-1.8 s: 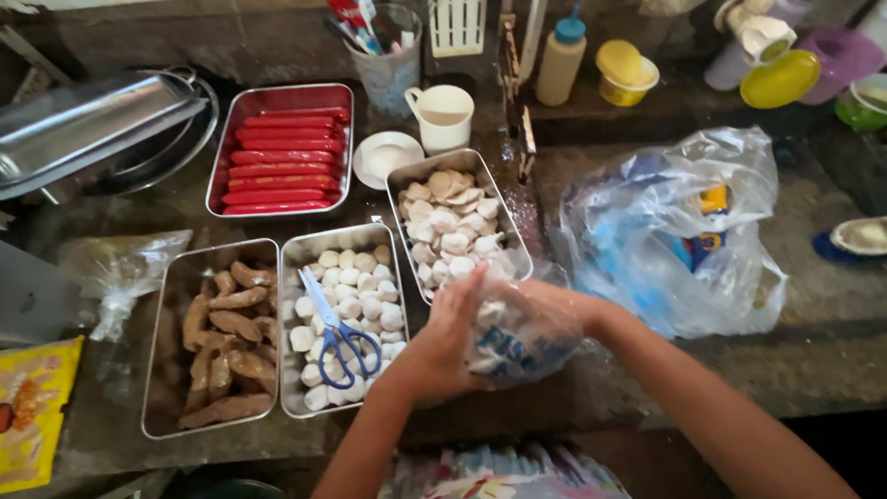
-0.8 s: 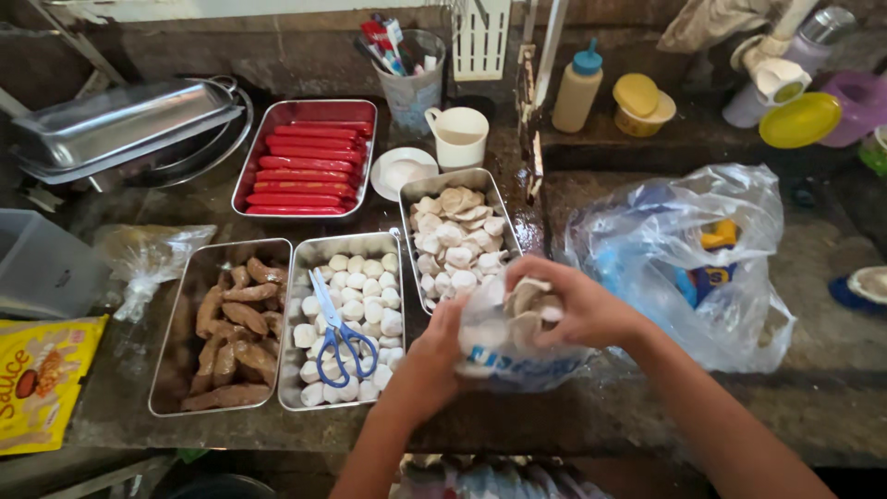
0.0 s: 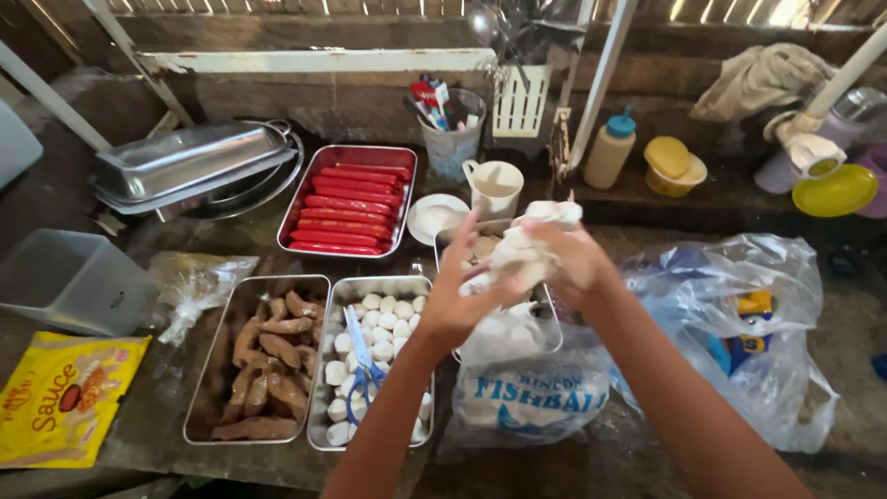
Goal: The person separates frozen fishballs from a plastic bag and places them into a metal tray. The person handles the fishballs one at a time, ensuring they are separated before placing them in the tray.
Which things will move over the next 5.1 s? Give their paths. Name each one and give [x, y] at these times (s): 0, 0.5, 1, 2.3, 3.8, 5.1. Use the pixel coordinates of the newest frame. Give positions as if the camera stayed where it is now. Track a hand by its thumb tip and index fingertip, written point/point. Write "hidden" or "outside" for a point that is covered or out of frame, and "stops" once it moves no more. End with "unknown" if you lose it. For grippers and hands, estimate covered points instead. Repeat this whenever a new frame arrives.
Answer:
clump of frozen white fishballs: [527, 249] [485, 258] [480, 263] [473, 256] [478, 258] [474, 264]
left hand: [511, 288]/[477, 225] [467, 271]/[467, 245] [456, 277]/[452, 258] [473, 262]/[459, 246] [479, 256]/[465, 247] [465, 238]/[476, 247]
right hand: [529, 226]/[518, 220] [513, 228]/[484, 223] [498, 246]/[494, 230] [484, 260]/[480, 240] [495, 263]/[493, 246] [495, 247]/[483, 235]

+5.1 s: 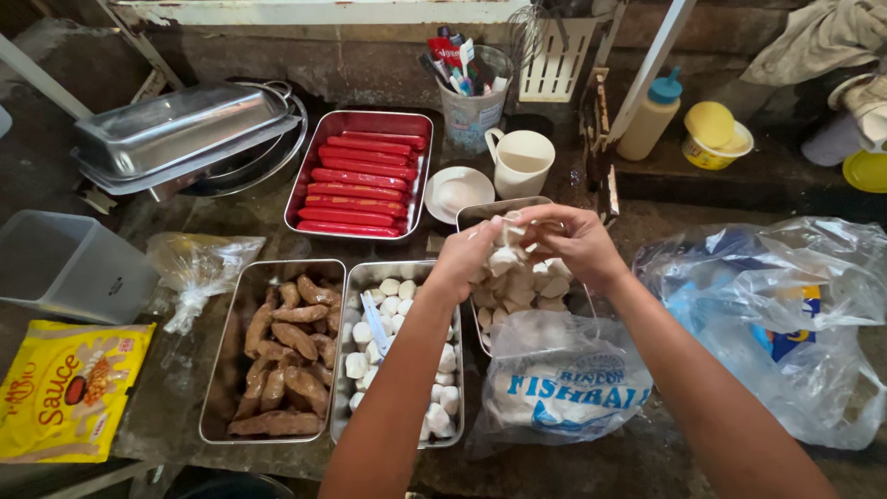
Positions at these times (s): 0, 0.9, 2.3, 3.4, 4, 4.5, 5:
clear plastic fishball bag with blue print: [565, 381] [565, 381] [592, 406] [570, 405] stops
clump of frozen white fishballs: [509, 249] [520, 250] [551, 382] [522, 274] stops
left hand: [498, 219]/[508, 228] [522, 267]/[511, 249] [574, 397]/[564, 365] [528, 258]/[531, 261] [533, 266]/[527, 251] [544, 276]/[532, 274] [536, 275]/[534, 262]
right hand: [536, 232]/[522, 219] [539, 224]/[533, 207] [536, 292]/[549, 252] [543, 287]/[553, 278] [560, 288]/[562, 262] [558, 284]/[555, 263] [566, 276]/[564, 255]

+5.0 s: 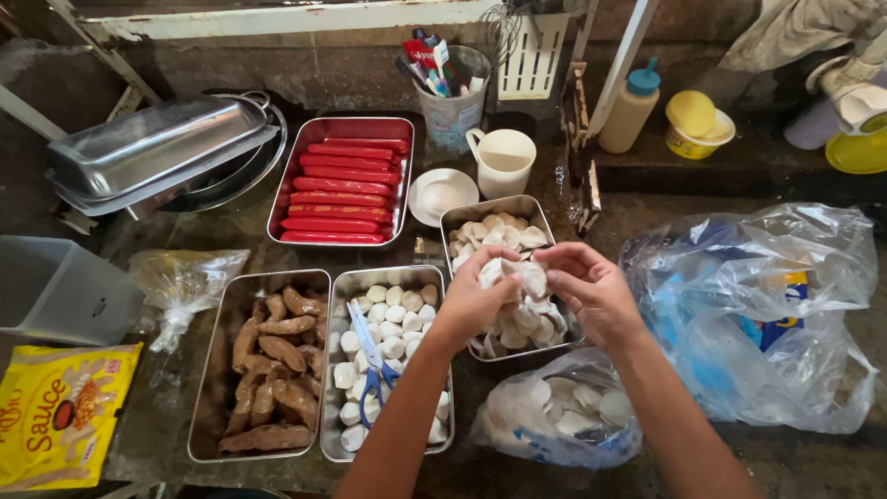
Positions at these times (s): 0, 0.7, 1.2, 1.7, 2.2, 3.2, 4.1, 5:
left hand: [521, 276]/[519, 263] [523, 275]/[510, 239] [518, 289]/[508, 264] [528, 290]/[523, 265] [511, 281]/[512, 246] [515, 267]/[524, 263] [506, 269]/[504, 257] [474, 242]/[509, 227]
right hand: [553, 276]/[550, 254] [553, 261]/[550, 245] [538, 296]/[534, 285] [560, 266]/[555, 257] [526, 304]/[526, 262] [542, 286]/[537, 257] [552, 294]/[538, 268] [524, 307]/[522, 254]

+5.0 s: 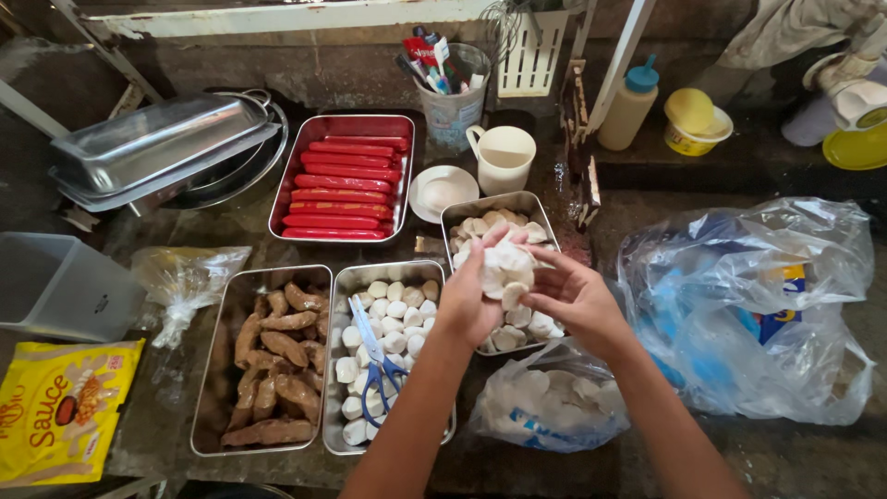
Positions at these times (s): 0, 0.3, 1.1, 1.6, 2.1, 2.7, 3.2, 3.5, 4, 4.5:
clump of frozen white fishballs: [506, 270] [516, 257] [511, 275] [525, 271] [500, 271] [516, 283] [509, 286] [504, 280] [521, 274] [527, 267]
left hand: [474, 238]/[508, 223] [506, 246]/[516, 233] [518, 290]/[519, 241] [513, 294]/[517, 258] [492, 284]/[490, 253] [519, 301]/[516, 276] [510, 311]/[498, 284] [513, 292]/[491, 251] [521, 298]/[512, 255] [533, 289]/[521, 253]
right hand: [524, 300]/[520, 248] [523, 286]/[530, 246] [525, 275]/[520, 257] [563, 248]/[548, 248] [540, 263]/[542, 257] [543, 262]/[541, 260] [548, 265]/[546, 264] [534, 274]/[526, 266] [535, 272]/[537, 248] [536, 277]/[540, 245]

